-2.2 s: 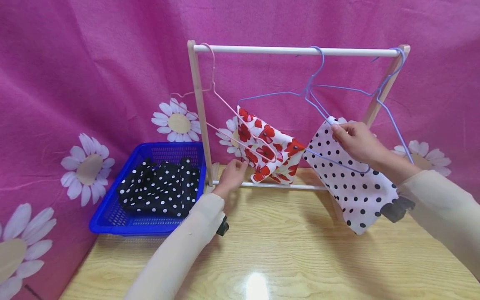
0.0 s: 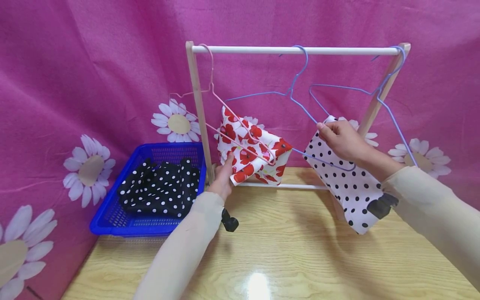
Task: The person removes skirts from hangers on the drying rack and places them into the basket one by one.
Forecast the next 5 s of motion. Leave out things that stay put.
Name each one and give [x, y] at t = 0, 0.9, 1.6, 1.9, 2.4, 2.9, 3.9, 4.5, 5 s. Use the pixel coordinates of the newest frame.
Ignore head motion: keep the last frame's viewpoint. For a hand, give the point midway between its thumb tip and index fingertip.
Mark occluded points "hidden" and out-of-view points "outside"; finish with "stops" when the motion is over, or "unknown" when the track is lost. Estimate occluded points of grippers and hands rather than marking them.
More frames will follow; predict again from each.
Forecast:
white skirt with red flowers: [253, 150] [250, 150] [253, 151] [256, 155] [257, 158] [258, 161] [263, 169] [264, 173] [264, 174]
left hand: [235, 156] [230, 152] [238, 155] [243, 159] [248, 165] [251, 170] [256, 183] [258, 189] [254, 190]

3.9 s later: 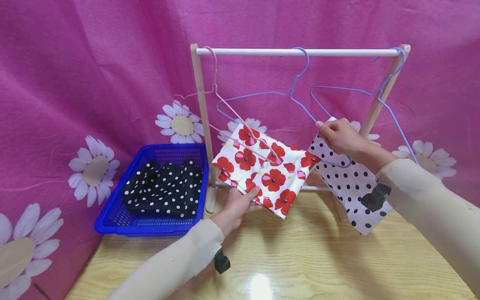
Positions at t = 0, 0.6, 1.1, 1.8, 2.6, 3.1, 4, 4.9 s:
white skirt with red flowers: [265, 169] [266, 173] [266, 174] [263, 177] [262, 178] [261, 180] [260, 181] [257, 183]
left hand: [258, 184] [260, 190] [256, 190] [251, 192] [246, 193] [247, 199] [246, 202] [238, 203]

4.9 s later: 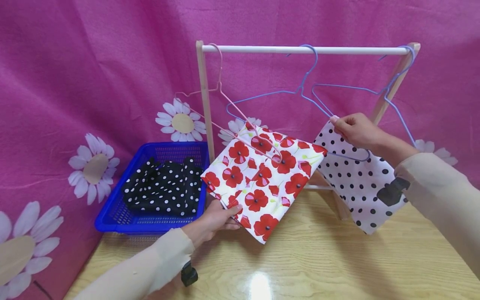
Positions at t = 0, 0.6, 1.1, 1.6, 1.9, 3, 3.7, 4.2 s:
left hand: [242, 202] [245, 206] [240, 189] [232, 183] [227, 183] [238, 200] [235, 196] [232, 189]

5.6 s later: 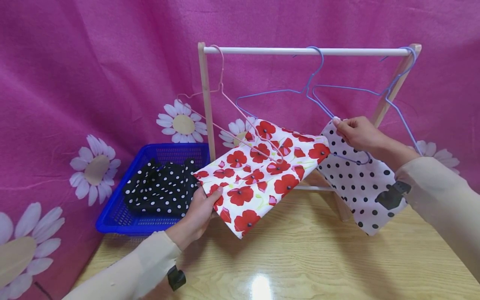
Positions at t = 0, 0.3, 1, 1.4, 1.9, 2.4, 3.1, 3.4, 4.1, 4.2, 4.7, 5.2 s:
white skirt with red flowers: [260, 173] [260, 173] [257, 170] [255, 169] [255, 169] [239, 203] [239, 205] [242, 203] [242, 197] [242, 195] [234, 185] [233, 173]
left hand: [224, 183] [223, 182] [217, 178] [213, 177] [210, 177] [213, 185] [216, 187] [221, 184] [223, 169] [222, 167] [218, 155] [217, 145]

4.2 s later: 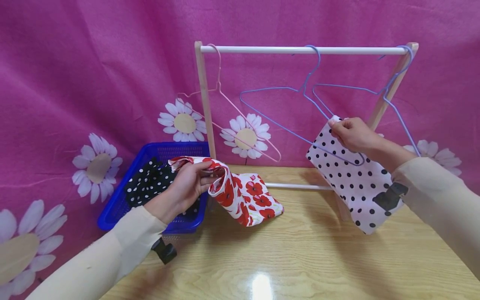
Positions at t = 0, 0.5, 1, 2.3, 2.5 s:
white skirt with red flowers: [236, 192] [229, 181] [227, 169] [214, 141] [211, 133]
blue wire hanger: [301, 112] [300, 113] [297, 114] [291, 113] [290, 113]
left hand: [218, 164] [213, 151] [212, 141] [195, 96] [192, 87]

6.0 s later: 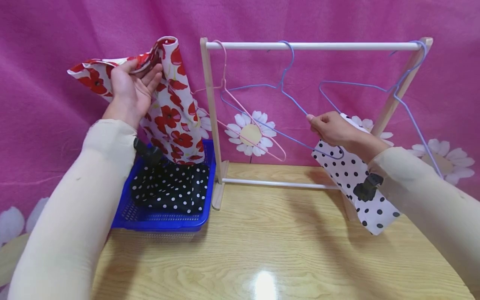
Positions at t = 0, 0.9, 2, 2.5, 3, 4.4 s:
white skirt with red flowers: [165, 104] [174, 121] [180, 171] [176, 171] stops
blue wire hanger: [281, 109] [281, 110] [281, 110] [277, 110] [274, 110] [270, 108]
left hand: [150, 64] [157, 90] [176, 148] [177, 145] [183, 144] [182, 150]
right hand: [314, 126] [315, 126] [315, 126] [311, 126] [307, 127] [303, 126]

